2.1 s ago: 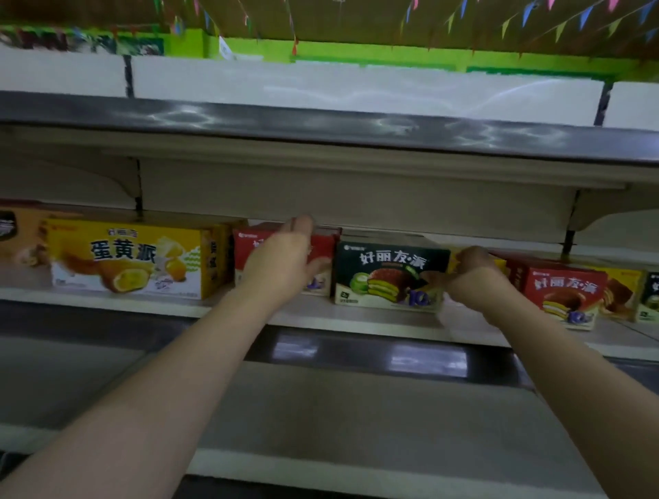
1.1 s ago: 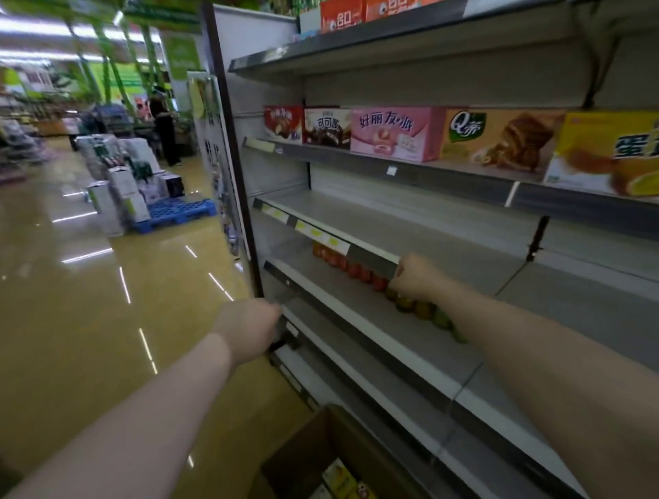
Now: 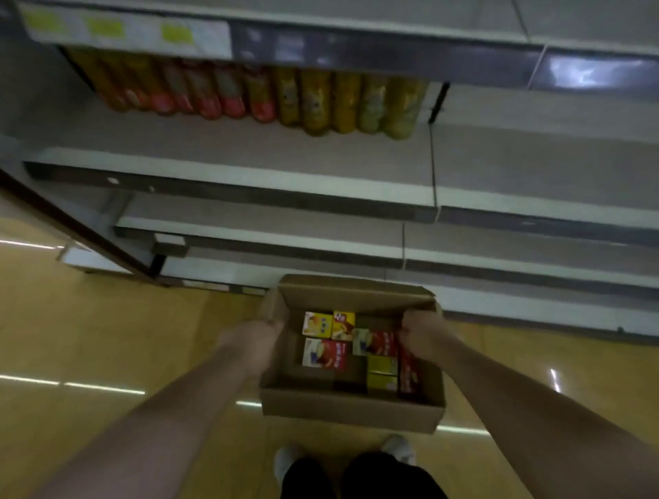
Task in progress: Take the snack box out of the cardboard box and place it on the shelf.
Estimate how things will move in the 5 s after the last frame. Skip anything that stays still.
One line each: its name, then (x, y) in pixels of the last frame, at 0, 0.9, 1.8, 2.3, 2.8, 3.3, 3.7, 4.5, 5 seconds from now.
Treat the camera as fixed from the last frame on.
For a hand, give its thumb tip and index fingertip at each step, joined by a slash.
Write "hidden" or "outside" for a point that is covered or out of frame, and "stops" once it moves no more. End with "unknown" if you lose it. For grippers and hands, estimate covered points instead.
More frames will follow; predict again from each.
yellow Q chocolate cake box: (382, 365) (382, 365) (369, 361) (356, 347) (355, 351) (358, 353) (357, 356) (345, 329) (349, 322)
large red Choco Pie box: (409, 370) (409, 370) (409, 370) (409, 370) (391, 361) (389, 362) (385, 361) (380, 327) (390, 312)
left hand: (268, 340)/(281, 318) (330, 356)/(330, 354) (339, 347)/(337, 342) (352, 338)/(338, 324) (347, 340)/(333, 334) (348, 345)/(336, 337) (347, 348)/(337, 340) (331, 314)/(325, 302) (338, 317)/(327, 297)
right hand: (399, 331)/(401, 336) (380, 358)/(373, 344) (372, 367)/(366, 344) (363, 325)/(360, 317) (392, 343)/(416, 335) (392, 338)/(410, 339) (382, 357)/(405, 340) (395, 328)/(396, 307) (404, 315)/(402, 302)

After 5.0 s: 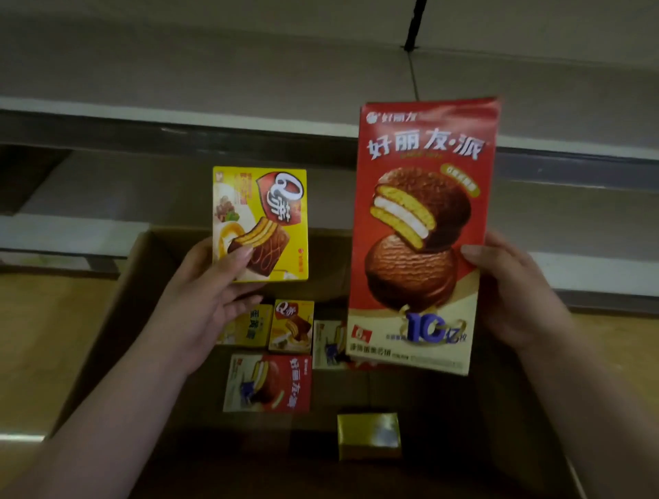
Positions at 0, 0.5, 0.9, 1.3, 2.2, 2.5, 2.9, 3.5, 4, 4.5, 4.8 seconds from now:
yellow Q chocolate cake box: (261, 224) outside hidden hidden hidden hidden hidden hidden hidden hidden hidden

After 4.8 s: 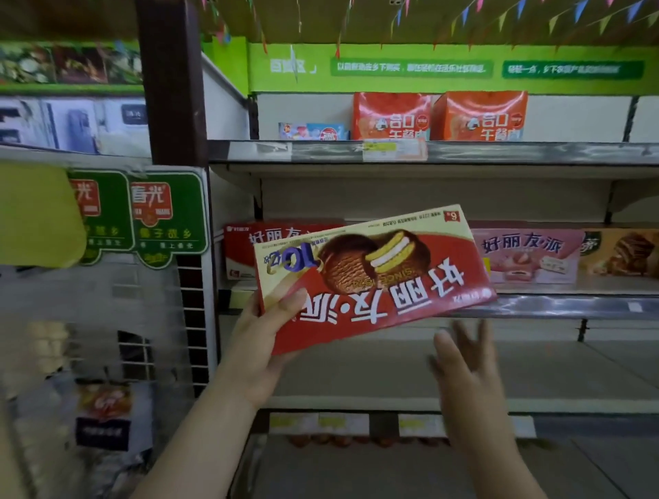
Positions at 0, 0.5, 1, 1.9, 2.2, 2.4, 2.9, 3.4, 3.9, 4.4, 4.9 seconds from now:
yellow Q chocolate cake box: (455, 275) (455, 275) (455, 275) (455, 275) (455, 275) (455, 275) (455, 275) (455, 275) (451, 278) (528, 297) outside
large red Choco Pie box: (371, 280) (364, 312) (323, 306) (300, 258) (285, 262) (284, 262) (286, 260) (281, 257) (279, 258) (279, 258) hidden
left hand: (316, 295)/(300, 274) (346, 328)/(247, 221) (268, 311)/(232, 253) (309, 275)/(294, 244) (312, 268)/(300, 236) (323, 263)/(304, 232) (327, 278)/(308, 241) (366, 291)/(347, 238) (421, 277)/(391, 256) (497, 301)/(485, 300) outside
right hand: (423, 324)/(474, 301) (376, 325)/(385, 239) (377, 302)/(413, 231) (337, 245)/(357, 233) (327, 255)/(336, 248) (324, 253)/(333, 248) (326, 252)/(333, 249) (377, 225)/(389, 198) (444, 286)/(489, 248) (536, 341)/(551, 256) outside

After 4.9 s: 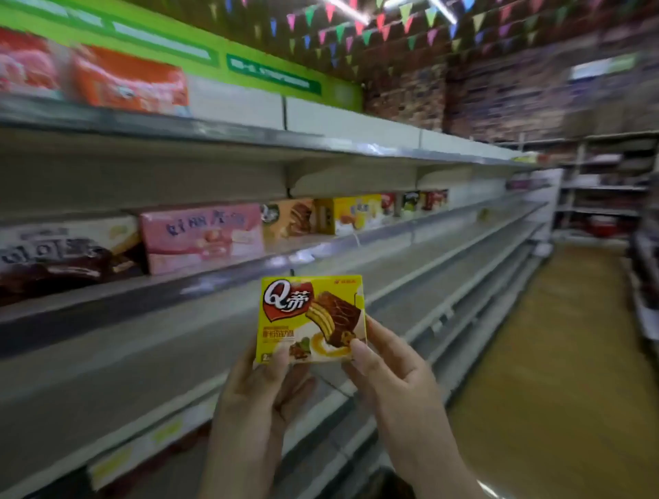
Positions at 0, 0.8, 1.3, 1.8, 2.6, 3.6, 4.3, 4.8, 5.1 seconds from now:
yellow Q chocolate cake box: (311, 319) outside (631, 263) (539, 216) (492, 193) (457, 196) (450, 195) (458, 192) (462, 192)
left hand: (302, 362)/(292, 327) outside/(655, 310) (620, 272)/(601, 270) (532, 220)/(523, 220) (485, 198)/(484, 199) (449, 198)/(449, 197) (448, 199)/(443, 196) (453, 200)/(447, 199) (462, 206)/(457, 205)
right hand: (348, 351)/(349, 317) outside (654, 278)/(658, 268) (551, 227)/(553, 219) (506, 197)/(489, 198) (456, 201)/(452, 196) (447, 203)/(445, 190) (458, 192)/(453, 188) (460, 200)/(457, 196)

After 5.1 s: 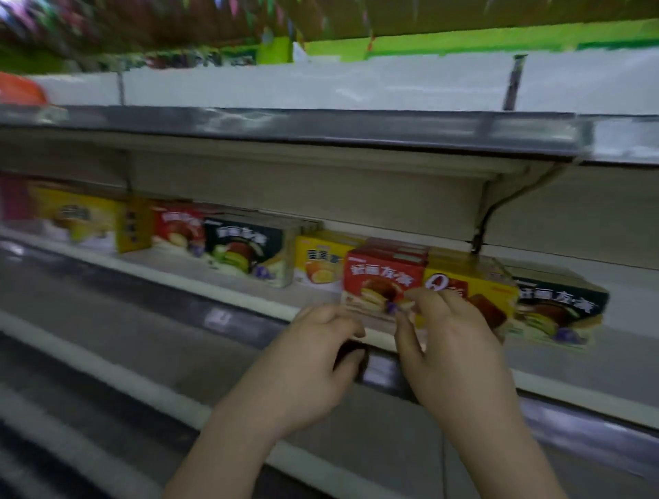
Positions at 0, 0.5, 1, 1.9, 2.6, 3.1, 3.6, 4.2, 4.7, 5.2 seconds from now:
left hand: (361, 348)/(367, 331) outside outside outside outside outside outside outside outside outside
right hand: (399, 322)/(406, 304) outside outside outside outside outside outside outside outside outside

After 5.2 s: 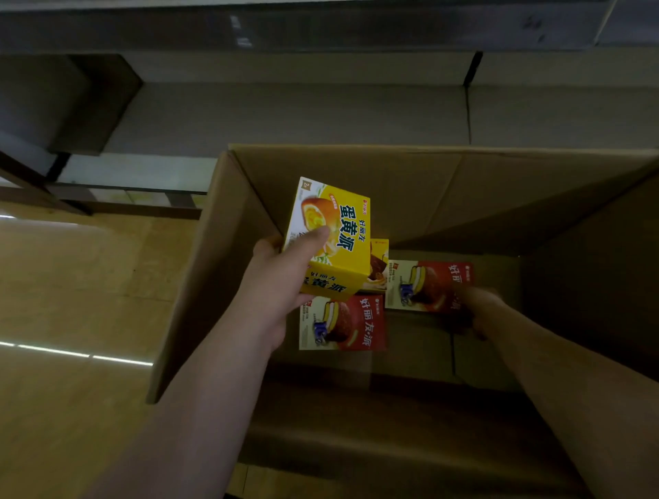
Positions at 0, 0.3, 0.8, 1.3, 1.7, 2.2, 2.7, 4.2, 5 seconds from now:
small yellow egg yolk pie box: (329, 237) (333, 238) (354, 203) (417, 209) (414, 207) hidden hidden hidden hidden
small red Choco Pie box: (429, 286) (432, 278) (527, 263) (512, 231) (501, 232) outside hidden hidden hidden
left hand: (326, 229)/(292, 236) (332, 230)/(294, 237) (354, 205)/(333, 210) (402, 232)/(393, 213) (401, 229)/(390, 217) (211, 41)/(252, 133) unknown
right hand: (436, 284)/(454, 297) (450, 284)/(461, 292) (545, 183)/(564, 173) (585, 129)/(557, 164) (556, 139)/(534, 170) unknown

